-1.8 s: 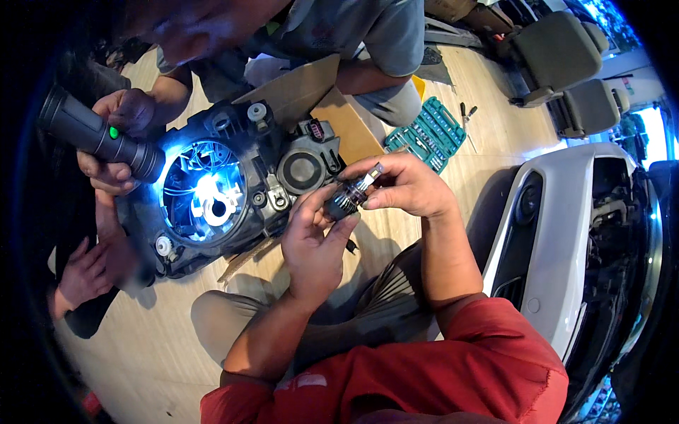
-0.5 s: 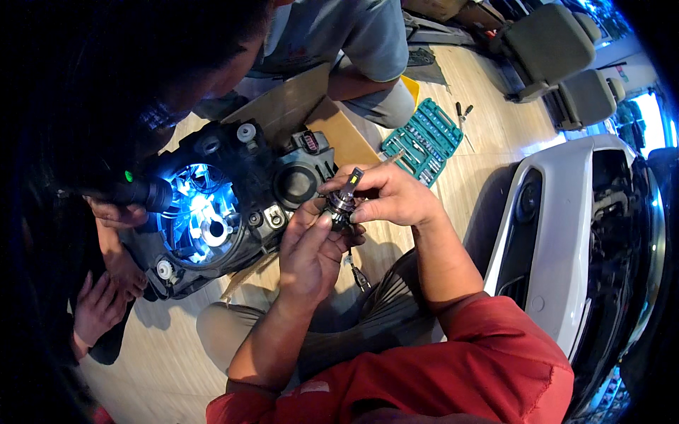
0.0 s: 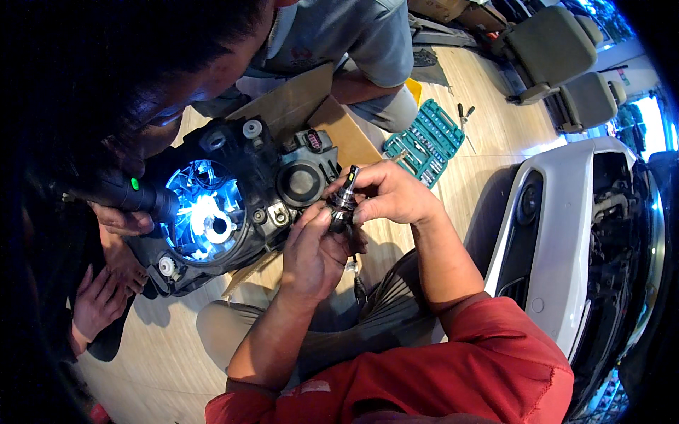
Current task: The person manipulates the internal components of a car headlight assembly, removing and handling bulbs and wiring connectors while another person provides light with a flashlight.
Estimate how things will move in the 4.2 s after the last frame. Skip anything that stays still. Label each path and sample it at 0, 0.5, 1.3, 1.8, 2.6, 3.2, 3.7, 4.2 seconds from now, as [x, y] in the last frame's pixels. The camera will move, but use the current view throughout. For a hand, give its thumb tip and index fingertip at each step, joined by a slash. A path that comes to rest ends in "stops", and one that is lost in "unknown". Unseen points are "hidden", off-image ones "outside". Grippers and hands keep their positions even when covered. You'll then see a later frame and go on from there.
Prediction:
LED headlight bulb with cable: [342, 207] [336, 204] [339, 204] [339, 204] [361, 214] [346, 222] [339, 214] [337, 216]
round bulb adapter ring: [344, 199] [337, 195] [342, 198] [342, 200] [365, 209] [352, 215] [343, 208] [351, 196]
left hand: [320, 211]/[346, 197] [314, 206]/[345, 198] [323, 212]/[341, 188] [321, 212]/[336, 191] [338, 216]/[358, 203] [314, 207]/[355, 226] [312, 205]/[346, 211] [316, 207]/[341, 205]
right hand: [352, 224]/[330, 193] [351, 197]/[333, 190] [348, 221]/[337, 189] [344, 220]/[338, 190] [364, 235]/[347, 197] [351, 238]/[338, 203] [349, 227]/[336, 199] [357, 223]/[344, 178]

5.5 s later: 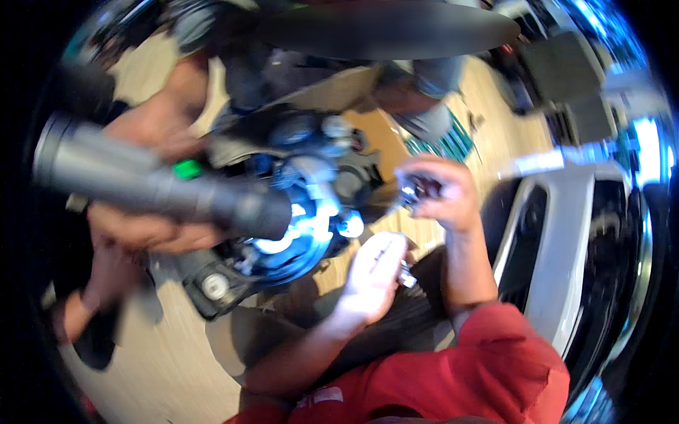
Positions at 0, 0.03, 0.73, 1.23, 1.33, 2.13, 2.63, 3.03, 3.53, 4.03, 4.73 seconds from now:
LED headlight bulb with cable: hidden hidden [367, 263] [365, 242] [362, 233] [380, 230] [375, 229] [383, 227] [389, 225] [396, 229] [411, 233]
round bulb adapter ring: [414, 191] [415, 186] [395, 218] [391, 218] [390, 221] [396, 227] [393, 227] [404, 224] [411, 221] [416, 221] [426, 215]
left hand: [398, 241]/[410, 246] [396, 241]/[408, 245] [369, 261]/[367, 257] [373, 247]/[373, 247] [373, 233]/[373, 235] [391, 227]/[393, 225] [390, 231]/[386, 223] [401, 229]/[398, 219] [407, 226]/[407, 220] [413, 230]/[409, 219] [420, 244]/[421, 218]
right hand: [411, 217]/[401, 168] [410, 214]/[402, 163] [390, 223]/[394, 214] [385, 224]/[389, 212] [385, 227]/[390, 214] [397, 235]/[397, 220] [395, 232]/[392, 222] [408, 232]/[409, 222] [415, 231]/[416, 224] [415, 232]/[418, 221] [427, 222]/[423, 212]

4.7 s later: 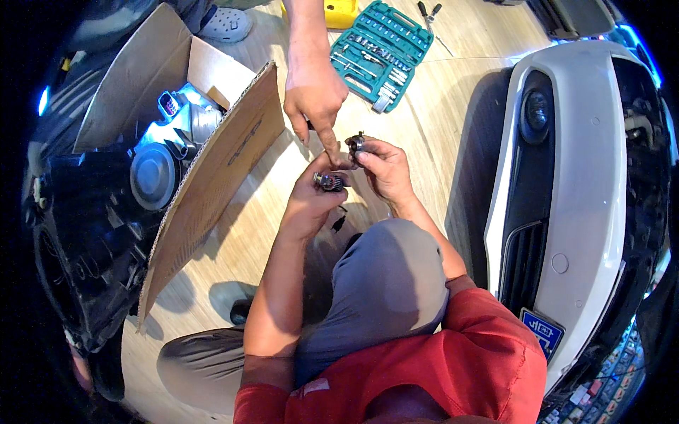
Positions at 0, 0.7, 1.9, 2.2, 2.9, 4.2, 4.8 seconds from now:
LED headlight bulb with cable: [329, 182] [238, 63] [83, 99] [97, 81] [183, 81] [336, 186] [328, 183]
round bulb adapter ring: [355, 146] [435, 4] [66, 93] [72, 64] [63, 113] [114, 108] [101, 118]
left hand: [346, 194]/[343, 155] [243, 81]/[253, 30] [121, 74]/[116, 34] [128, 65]/[133, 21] [235, 86]/[257, 23] [337, 192]/[334, 194] [323, 185]/[322, 183]
right hand: [359, 156]/[352, 143] [458, 84]/[420, 14] [103, 119]/[111, 47] [115, 110]/[126, 32] [112, 162]/[98, 83] [121, 116]/[137, 88] [111, 144]/[114, 107]

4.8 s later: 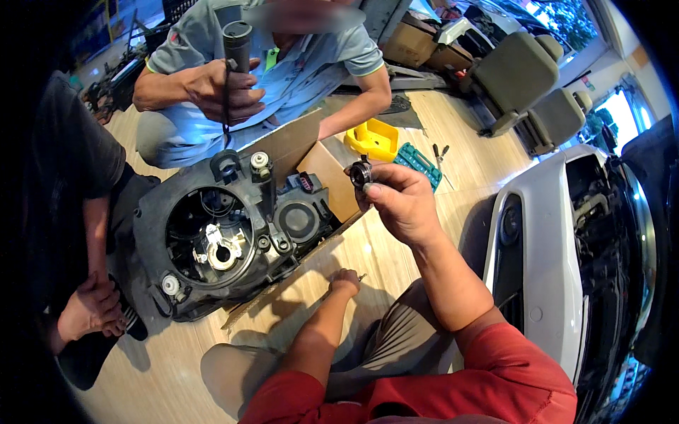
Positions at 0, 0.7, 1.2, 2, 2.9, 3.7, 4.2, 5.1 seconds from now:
LED headlight bulb with cable: [360, 278] [356, 285] [353, 291] stops
round bulb adapter ring: [361, 173] [339, 184] [228, 238] [230, 246] [236, 250] [229, 250] stops
left hand: [353, 280]/[351, 279] [380, 285]/[376, 278] [334, 348]/[329, 346] [336, 361]/[341, 350] [321, 342]/[326, 330] [318, 326]/[321, 317] stops
right hand: [368, 188]/[359, 172] [338, 209]/[341, 188] [246, 250]/[243, 235] [239, 257]/[237, 244] [245, 237]/[249, 234] [243, 236]/[230, 215] [243, 258]/[243, 239] [246, 208]/[215, 193]

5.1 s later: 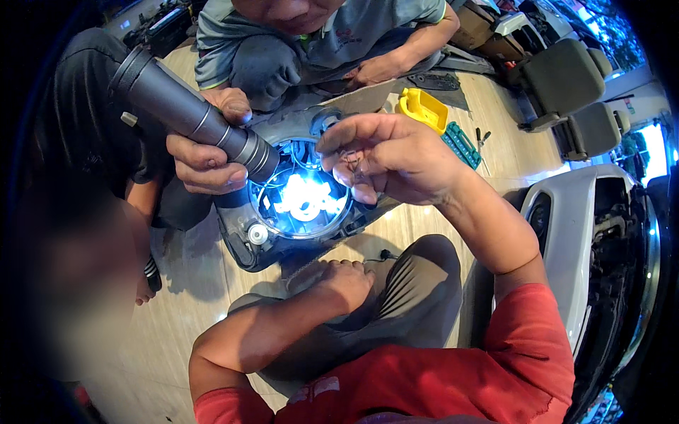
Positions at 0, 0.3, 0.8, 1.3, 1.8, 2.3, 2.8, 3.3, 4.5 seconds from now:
round bulb adapter ring: [306, 205] [306, 205] [297, 210] [293, 211] [292, 209] [297, 209] [295, 211] [299, 209] [304, 205]
thin wire retaining clip: [359, 175] [381, 179] [379, 276] [392, 265] [386, 267] [388, 271] [388, 265] stops
left hand: [361, 284]/[364, 276] [370, 326]/[385, 310] [281, 223]/[289, 209] [284, 226]/[288, 210] [288, 223]/[295, 202] [291, 220]/[294, 197] [277, 224]/[277, 210] [283, 222]/[289, 200] [296, 220]/[291, 201]
right hand: [357, 167]/[318, 147] [397, 182]/[360, 155] [384, 283]/[369, 275] [399, 271]/[396, 265] [394, 269]/[387, 266] [396, 272]/[388, 269] [397, 266]/[390, 263] [394, 262]/[388, 259] [393, 268]/[388, 261]

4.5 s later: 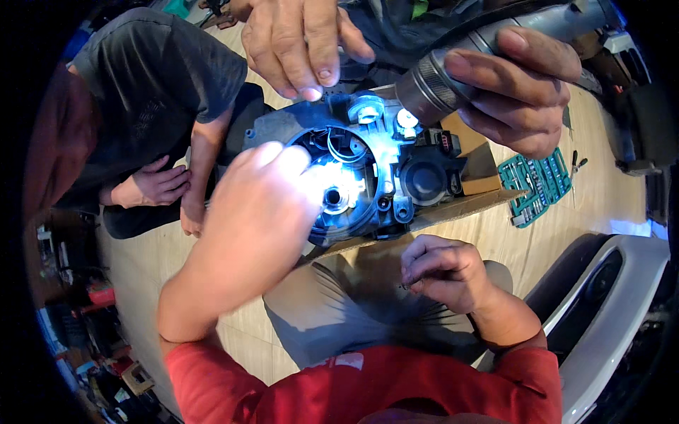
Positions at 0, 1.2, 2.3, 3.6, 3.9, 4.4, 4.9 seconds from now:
round bulb adapter ring: [334, 197] [334, 197] [329, 197] [331, 197] [330, 199] [332, 196] [359, 229]
thin wire retaining clip: [404, 285] [412, 379] [443, 347] [443, 346] [440, 345] [441, 341] hidden
left hand: [313, 212]/[313, 192] [394, 396]/[400, 373] [431, 361]/[419, 343] [432, 360]/[421, 341] [429, 360]/[418, 342] [432, 350]/[427, 334] [331, 230]/[377, 227]
right hand: [412, 291]/[407, 282] [382, 218]/[377, 194] [348, 204]/[355, 193] [349, 196]/[360, 197] [350, 196]/[359, 195] [353, 197]/[354, 180] [385, 261]/[381, 215]

